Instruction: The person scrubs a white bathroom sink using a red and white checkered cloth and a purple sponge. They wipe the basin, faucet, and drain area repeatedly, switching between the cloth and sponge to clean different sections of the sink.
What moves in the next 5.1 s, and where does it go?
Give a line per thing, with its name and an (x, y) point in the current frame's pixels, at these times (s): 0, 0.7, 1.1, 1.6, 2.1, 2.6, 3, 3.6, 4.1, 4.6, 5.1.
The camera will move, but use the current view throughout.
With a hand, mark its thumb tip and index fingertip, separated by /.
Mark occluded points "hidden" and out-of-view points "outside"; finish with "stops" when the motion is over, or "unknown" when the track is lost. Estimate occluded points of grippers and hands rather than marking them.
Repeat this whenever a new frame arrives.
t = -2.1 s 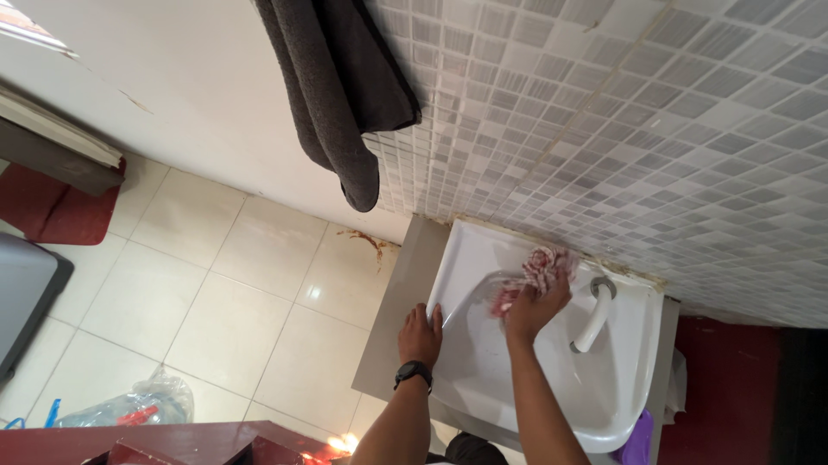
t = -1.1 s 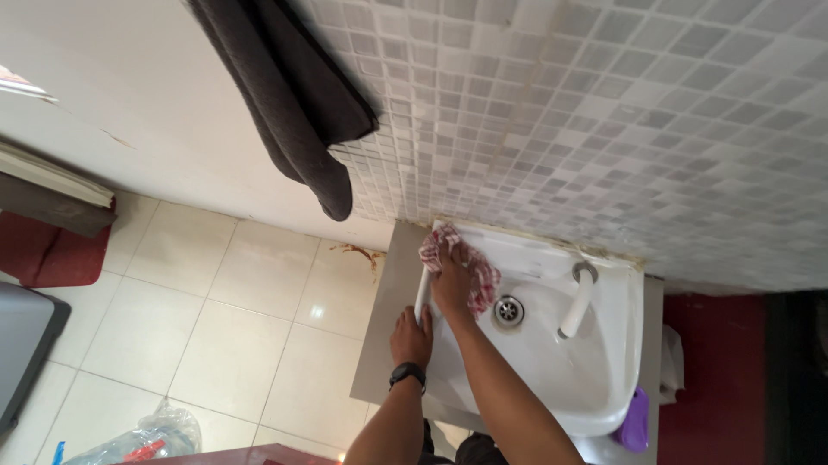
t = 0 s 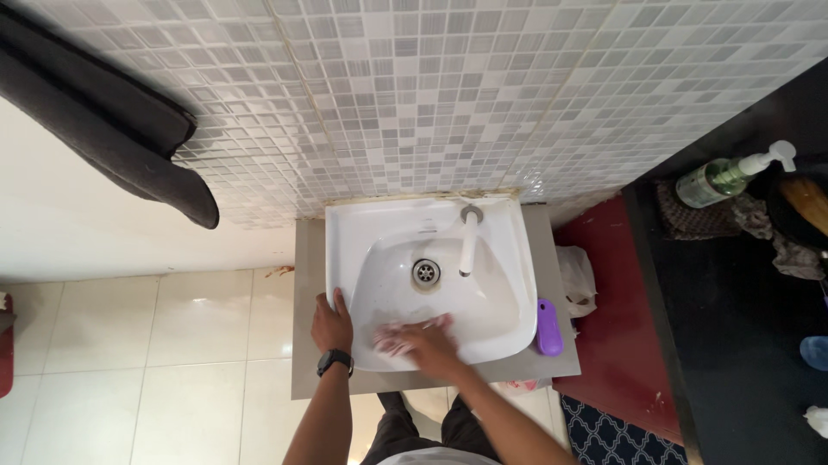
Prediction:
red and white checkered cloth: (408, 336) (410, 319) (457, 288) (453, 301) (392, 302) (416, 303) (433, 304) (395, 279) (377, 320) (465, 311) (455, 318)
right hand: (411, 352)/(390, 338) (411, 332)/(404, 318) (456, 311)/(444, 293) (431, 313)/(427, 304) (384, 323)/(372, 304) (403, 323)/(397, 303) (419, 319)/(405, 306) (387, 295)/(384, 276) (373, 330)/(373, 318) (456, 321)/(454, 308) (449, 344)/(445, 319)

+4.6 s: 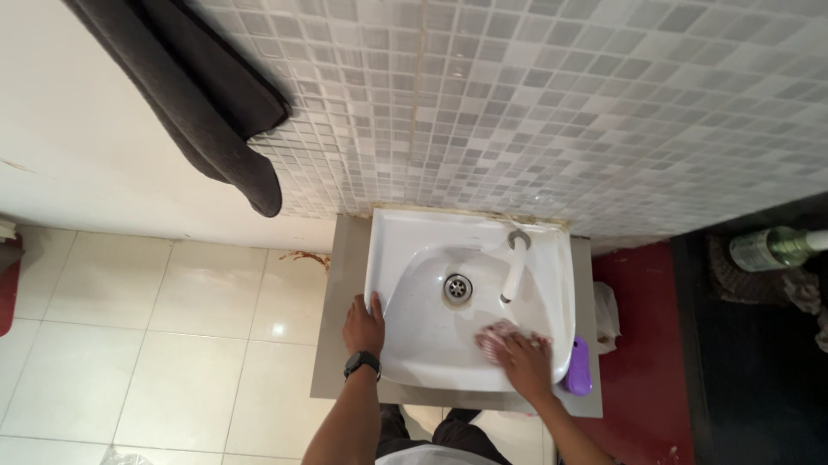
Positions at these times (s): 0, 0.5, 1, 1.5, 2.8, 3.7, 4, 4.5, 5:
red and white checkered cloth: (507, 344) (497, 349) (557, 272) (548, 294) (486, 280) (421, 339) (486, 344) (417, 366) (439, 340)
left hand: (375, 297)/(365, 302) (375, 297)/(365, 301) (377, 298)/(367, 306) (378, 299)/(367, 305) (377, 296)/(367, 300) (378, 299)/(364, 298) (376, 305)/(357, 294) (377, 316)/(364, 303) (478, 420)/(505, 408)
right hand: (496, 352)/(496, 338) (486, 375)/(487, 348) (543, 286)/(549, 262) (531, 313)/(540, 286) (474, 304)/(468, 281) (425, 355)/(421, 329) (475, 360)/(471, 339) (435, 384)/(424, 367) (445, 349)/(449, 347)

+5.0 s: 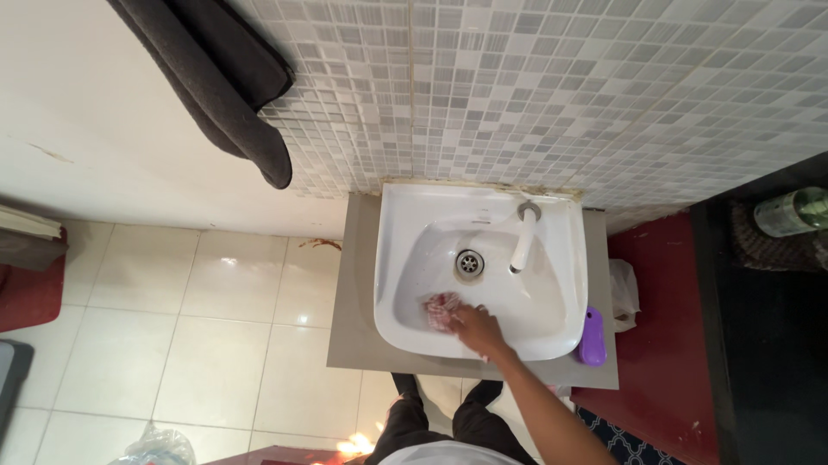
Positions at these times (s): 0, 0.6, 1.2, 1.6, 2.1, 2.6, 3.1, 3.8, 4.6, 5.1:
red and white checkered cloth: (448, 313) (440, 311) (461, 298) (436, 248) (396, 212) (456, 207) (404, 294) (420, 316) (509, 325) (415, 320)
left hand: (474, 367)/(500, 354) (422, 235)/(410, 220) (386, 248)/(372, 245) (381, 248)/(367, 247) (383, 249)/(369, 248) (384, 249)/(371, 248) (370, 251)/(367, 249) (382, 253)/(377, 256) stops
right hand: (453, 321)/(458, 320) (448, 329)/(443, 318) (456, 307)/(457, 288) (447, 235)/(442, 231) (396, 240)/(396, 213) (423, 218)/(435, 194) (420, 305)/(405, 294) (437, 336)/(430, 323) (506, 339)/(501, 325) (428, 352)/(419, 331)

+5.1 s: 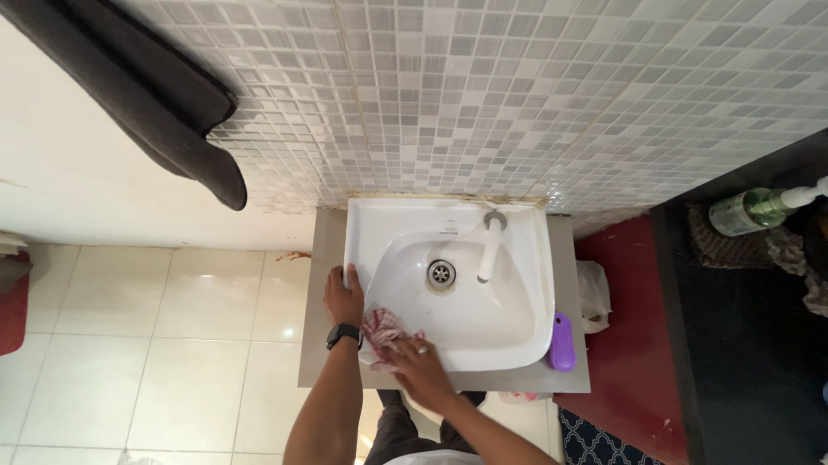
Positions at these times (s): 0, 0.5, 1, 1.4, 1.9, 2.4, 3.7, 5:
red and white checkered cloth: (387, 335) (467, 315) (466, 313) (535, 260) (527, 228) stops
purple scrubbing sponge: (561, 342) (561, 342) (561, 342) (561, 342) (561, 342) (564, 339) (419, 313) (463, 293)
right hand: (399, 367)/(388, 347) (453, 325)/(462, 320) (467, 336)/(461, 319) (540, 264)/(549, 242) (549, 256)/(561, 233) (552, 352)/(575, 327) (423, 322)/(415, 300) (463, 310)/(445, 288)

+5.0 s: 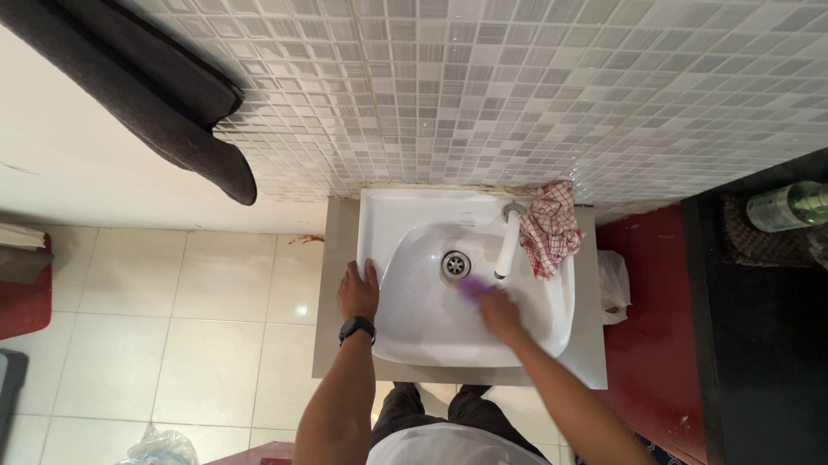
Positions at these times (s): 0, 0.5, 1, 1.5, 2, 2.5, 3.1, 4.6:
purple scrubbing sponge: (477, 291) (440, 317) (413, 311) (455, 296) (495, 288) (485, 297) (458, 302) (473, 267)
right hand: (477, 309)/(459, 287) (448, 329)/(433, 307) (426, 328)/(412, 302) (454, 309)/(457, 286) (491, 307)/(490, 281) (488, 316)/(478, 290) (467, 318)/(457, 290) (480, 284)/(474, 254)

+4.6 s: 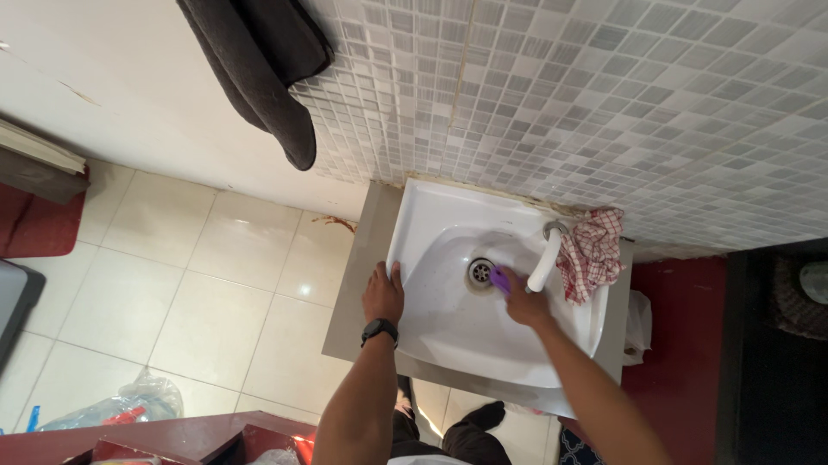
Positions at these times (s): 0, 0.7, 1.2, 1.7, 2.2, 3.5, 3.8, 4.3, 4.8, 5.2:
purple scrubbing sponge: (502, 280) (486, 273) (512, 273) (497, 293) (442, 309) (484, 300) (453, 305) (496, 310) (468, 264) (447, 285)
right hand: (505, 299)/(505, 267) (486, 295)/(491, 262) (503, 295)/(502, 265) (491, 314)/(487, 287) (451, 326)/(445, 294) (490, 319)/(479, 287) (454, 319)/(453, 286) (496, 320)/(497, 289) (459, 271)/(486, 252) (440, 282)/(463, 265)

